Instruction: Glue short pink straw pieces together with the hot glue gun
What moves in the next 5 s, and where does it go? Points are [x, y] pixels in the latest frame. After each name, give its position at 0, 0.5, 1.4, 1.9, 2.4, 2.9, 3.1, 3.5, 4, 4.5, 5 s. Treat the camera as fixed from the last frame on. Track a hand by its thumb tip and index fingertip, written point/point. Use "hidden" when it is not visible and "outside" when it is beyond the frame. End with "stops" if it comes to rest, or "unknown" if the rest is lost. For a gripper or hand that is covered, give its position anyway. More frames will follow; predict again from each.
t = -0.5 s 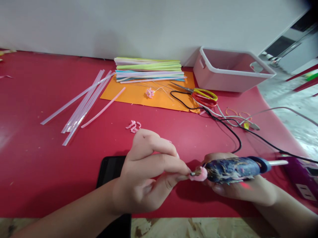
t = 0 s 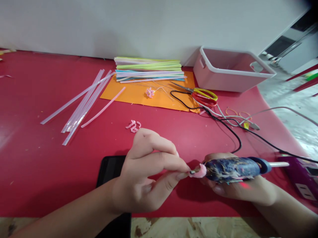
blue hot glue gun: [235, 169] [236, 172] hidden hidden hidden [201, 143] stops
short curled pink straw piece: [200, 174] [204, 182] [207, 204] [211, 210] [194, 165] [192, 156] [200, 171] [204, 184] [207, 200] [211, 207] [205, 182]
left hand: [184, 166]/[187, 171] [185, 168]/[190, 175] [173, 176]/[189, 187] [182, 175]/[189, 190] [179, 163]/[184, 167] [178, 158]/[185, 161] [183, 167]/[190, 170] [189, 176]/[193, 181] [187, 180]/[194, 199] [190, 182]/[196, 200] [189, 178]/[191, 184]

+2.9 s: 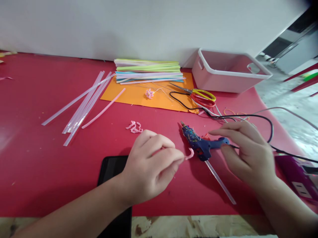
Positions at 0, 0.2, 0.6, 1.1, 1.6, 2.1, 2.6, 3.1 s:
short curled pink straw piece: [191, 155] [198, 169] [202, 183] [205, 197] [208, 204] [202, 180] [199, 177] [198, 178]
left hand: [177, 157]/[183, 160] [182, 166]/[189, 169] [188, 175]/[192, 180] [186, 179]/[193, 196] [189, 181]/[194, 198] [187, 177]/[190, 183] [184, 174]/[189, 178] [185, 173]/[190, 177]
right hand: [219, 144]/[207, 137] [203, 169]/[197, 154] [196, 188]/[200, 185] [207, 197]/[206, 200] [218, 209]/[211, 207] [207, 173]/[201, 166] [203, 177]/[198, 172] [204, 176]/[197, 173]

